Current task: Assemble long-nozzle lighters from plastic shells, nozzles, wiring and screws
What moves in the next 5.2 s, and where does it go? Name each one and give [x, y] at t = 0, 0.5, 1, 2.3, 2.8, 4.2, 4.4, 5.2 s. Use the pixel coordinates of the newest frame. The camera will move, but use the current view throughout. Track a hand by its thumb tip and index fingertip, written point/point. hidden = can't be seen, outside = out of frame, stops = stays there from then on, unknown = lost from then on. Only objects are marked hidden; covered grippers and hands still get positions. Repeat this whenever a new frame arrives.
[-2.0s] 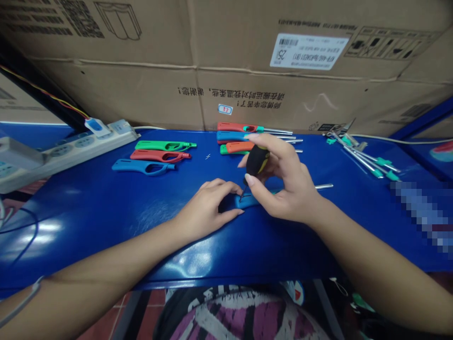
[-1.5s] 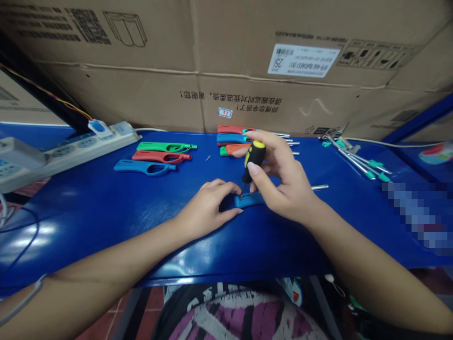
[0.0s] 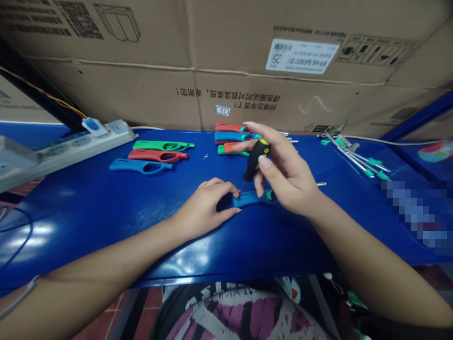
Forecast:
black and yellow screwdriver: [255, 161] [264, 166] [262, 165] [261, 169] [254, 163] [255, 173] [260, 174] [258, 166]
right hand: [262, 161]/[249, 129] [251, 174]/[251, 144] [274, 154]/[254, 134] [265, 159]/[252, 144] [263, 160]/[244, 133] [257, 179]/[240, 149] [266, 172]/[247, 154] [263, 167]/[247, 140]

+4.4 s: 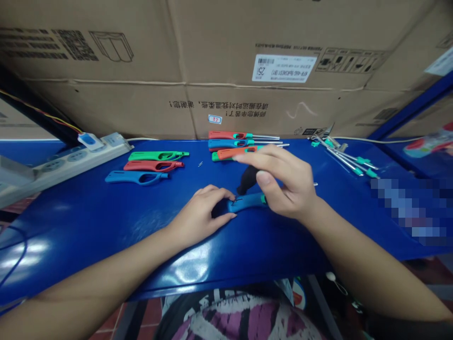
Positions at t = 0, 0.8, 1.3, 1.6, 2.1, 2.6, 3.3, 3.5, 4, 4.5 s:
black and yellow screwdriver: [247, 180] [247, 172] [246, 174] [248, 173] [246, 174] [251, 191] [253, 180] [246, 176] [242, 178] [246, 183]
blue long-nozzle lighter: [251, 201] [251, 200] [250, 202] [250, 201] [250, 201] [248, 203] [249, 201] [249, 201] [247, 206] [248, 212]
right hand: [253, 178]/[234, 162] [251, 173]/[234, 149] [248, 172]/[233, 151] [247, 174]/[234, 155] [247, 173]/[231, 155] [247, 190]/[234, 170] [244, 179]/[236, 153] [243, 179]/[230, 160] [240, 185]/[227, 169] [231, 192]/[227, 171]

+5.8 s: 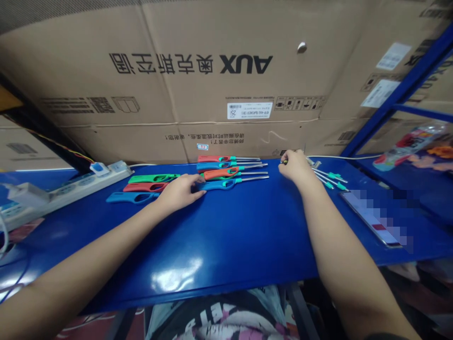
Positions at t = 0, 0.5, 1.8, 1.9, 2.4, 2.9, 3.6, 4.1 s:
black and yellow screwdriver: [284, 158] [277, 166] [287, 175] stops
left hand: [204, 192]/[204, 185] [213, 179]/[212, 175] [196, 174]/[197, 168] [185, 175]/[186, 171] [149, 177]/[150, 178] [154, 187]/[150, 186] [150, 202]/[150, 191] [141, 208]/[146, 197]
right hand: [281, 167]/[280, 162] [271, 174]/[274, 169] [243, 181]/[246, 180] [248, 177]/[248, 177] [244, 173]/[247, 162] [242, 176]/[245, 165] [241, 180]/[239, 174] [241, 184]/[240, 181]

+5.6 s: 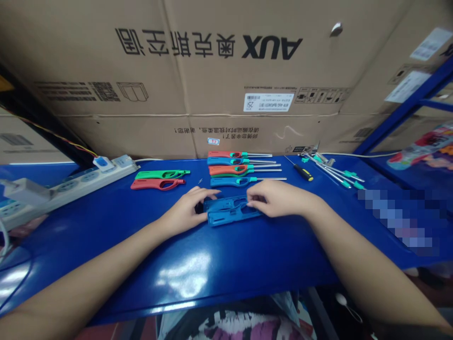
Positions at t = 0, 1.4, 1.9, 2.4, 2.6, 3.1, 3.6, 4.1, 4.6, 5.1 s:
blue plastic shell half: [231, 216] [233, 216] [229, 215] [221, 212] [221, 212] [221, 212] [219, 211] stops
metal nozzle with white wires: hidden [328, 169] [328, 153] [265, 176] [251, 195] [247, 202] [249, 215] stops
left hand: [218, 213]/[221, 195] [210, 214]/[225, 208] [205, 211]/[222, 207] [205, 202]/[211, 189] [209, 185]/[219, 201] [212, 204]/[214, 199] [212, 211]/[219, 206] [204, 221]/[218, 206] [207, 221]/[220, 208] [212, 221]/[222, 209]
right hand: [253, 205]/[257, 208] [329, 173]/[335, 170] [327, 158]/[326, 160] [264, 179]/[265, 183] [252, 200]/[249, 199] [250, 206]/[248, 204] [249, 218]/[243, 218] [252, 220]/[246, 221] [252, 221]/[245, 223] [257, 218]/[252, 221]

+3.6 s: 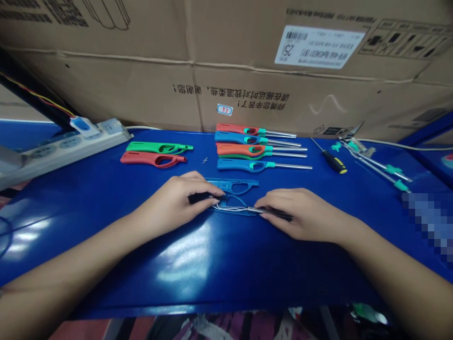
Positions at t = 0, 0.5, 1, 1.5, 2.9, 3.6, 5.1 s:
blue plastic shell half: [228, 205] [223, 208] [222, 207] [225, 207] [237, 210] [235, 213] [237, 210]
left hand: [217, 201]/[226, 195] [206, 213]/[226, 197] [211, 213]/[228, 198] [217, 214]/[230, 200] [230, 223]/[239, 212] [228, 222]/[240, 207] [229, 223]/[238, 219]
right hand: [265, 215]/[256, 213] [268, 218]/[258, 216] [267, 219]/[257, 218] [273, 215]/[264, 216] [259, 214]/[259, 213] [261, 226]/[259, 218] [265, 219]/[257, 221]

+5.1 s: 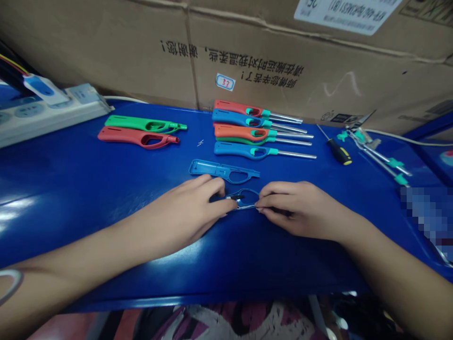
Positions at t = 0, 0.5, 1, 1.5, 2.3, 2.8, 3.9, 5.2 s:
blue plastic shell half: [236, 199] [237, 203] [237, 208] [241, 205] [238, 208] [239, 208] [243, 205] [242, 204]
left hand: [226, 214]/[235, 209] [229, 214]/[240, 198] [236, 216]/[248, 200] [233, 218]/[242, 205] [235, 219]/[243, 206] [236, 221]/[245, 206] [236, 220]/[248, 211] [235, 220]/[250, 208]
right hand: [265, 210]/[256, 212] [260, 198]/[257, 202] [257, 201]/[255, 205] [265, 197]/[261, 199] [251, 216]/[247, 209] [252, 210]/[251, 210] [254, 204]/[256, 208] [256, 210]/[252, 215]

